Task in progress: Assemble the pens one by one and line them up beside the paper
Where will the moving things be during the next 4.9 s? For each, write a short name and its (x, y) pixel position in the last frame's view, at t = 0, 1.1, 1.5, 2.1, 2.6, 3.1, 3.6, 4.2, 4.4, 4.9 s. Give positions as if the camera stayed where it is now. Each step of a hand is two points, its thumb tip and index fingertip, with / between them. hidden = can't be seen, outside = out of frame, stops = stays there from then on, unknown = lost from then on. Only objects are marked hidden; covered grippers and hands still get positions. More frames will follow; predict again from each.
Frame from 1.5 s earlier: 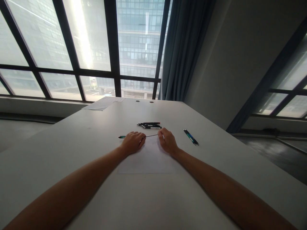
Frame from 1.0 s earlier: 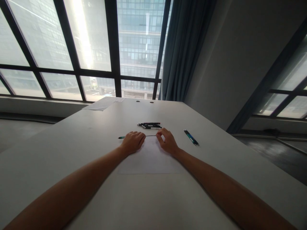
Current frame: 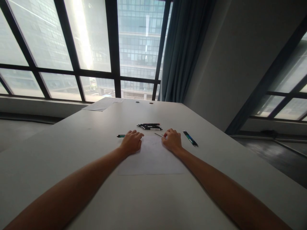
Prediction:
teal pen: (129, 135) (150, 135) (149, 136) (149, 137) (148, 137) (146, 137) (144, 140) (140, 135) stops
left hand: (139, 140)/(144, 137) (146, 139)/(145, 135) (143, 135)/(144, 134) (140, 137)/(140, 138) (140, 138)/(140, 140) (147, 141)/(150, 135) (147, 141)/(147, 140) (141, 135)/(140, 136) stops
right hand: (164, 137)/(164, 138) (159, 135)/(157, 134) (158, 139)/(156, 137) (164, 134)/(162, 131) (156, 140)/(157, 139) (153, 139)/(153, 139) (163, 136)/(164, 138) (161, 135)/(159, 136) stops

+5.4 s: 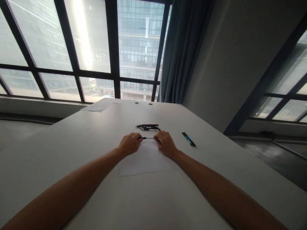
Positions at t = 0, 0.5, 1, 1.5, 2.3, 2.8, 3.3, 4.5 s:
right hand: (156, 138)/(154, 140) (151, 142)/(151, 142) (164, 134)/(161, 133) (163, 136)/(163, 138) (155, 138)/(153, 140) (152, 139)/(152, 141) (150, 140)/(151, 141) (165, 135)/(162, 133)

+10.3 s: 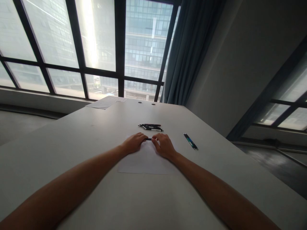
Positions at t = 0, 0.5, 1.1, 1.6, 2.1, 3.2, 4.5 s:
teal pen: (148, 139) (149, 140) (149, 139) (150, 133) (160, 136) (162, 141) (170, 137)
right hand: (152, 140)/(153, 140) (153, 138)/(154, 142) (153, 138)/(155, 145) (154, 138)/(154, 137) (157, 140)/(152, 136) (149, 147)/(158, 146) (159, 141)/(161, 143)

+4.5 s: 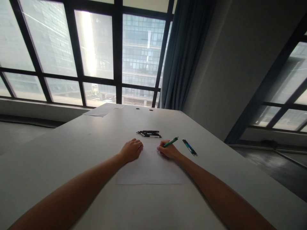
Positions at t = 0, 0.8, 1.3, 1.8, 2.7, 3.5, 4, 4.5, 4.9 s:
teal pen: (169, 144) (168, 144) (151, 146) (152, 146) (191, 146) stops
black and clear pen: (152, 135) (152, 135) (152, 135) (152, 135) (152, 135) (152, 135) (154, 133) (148, 141) (148, 140)
left hand: (142, 146)/(142, 149) (142, 147)/(142, 149) (149, 156)/(154, 148) (149, 162)/(153, 152) (147, 152)/(144, 155) (144, 154)/(146, 153) (147, 150)/(146, 151) (146, 139)/(145, 139) (143, 138)/(144, 140)
right hand: (158, 148)/(160, 150) (158, 147)/(160, 149) (154, 144)/(155, 135) (153, 145)/(153, 136) (189, 142)/(189, 141) (159, 138)/(158, 135) (162, 139)/(160, 137) (157, 146)/(156, 145) (156, 143)/(154, 142)

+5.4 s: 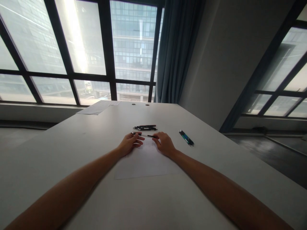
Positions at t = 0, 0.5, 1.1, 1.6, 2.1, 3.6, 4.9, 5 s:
black and clear pen: (144, 135) (143, 135) (143, 134) (136, 132) (146, 138) (147, 139) (146, 143) (145, 142)
left hand: (140, 132)/(141, 134) (139, 132)/(141, 134) (139, 132)/(139, 132) (134, 131)/(135, 127) (144, 141)/(147, 137) (144, 141)/(139, 145) (143, 143)/(142, 144) (143, 143)/(142, 143)
right hand: (153, 138)/(152, 137) (153, 138)/(152, 138) (151, 139)/(150, 138) (152, 139)/(151, 138) (152, 141)/(152, 140) (155, 137)/(153, 137) (151, 140)/(152, 145) (150, 141)/(150, 144)

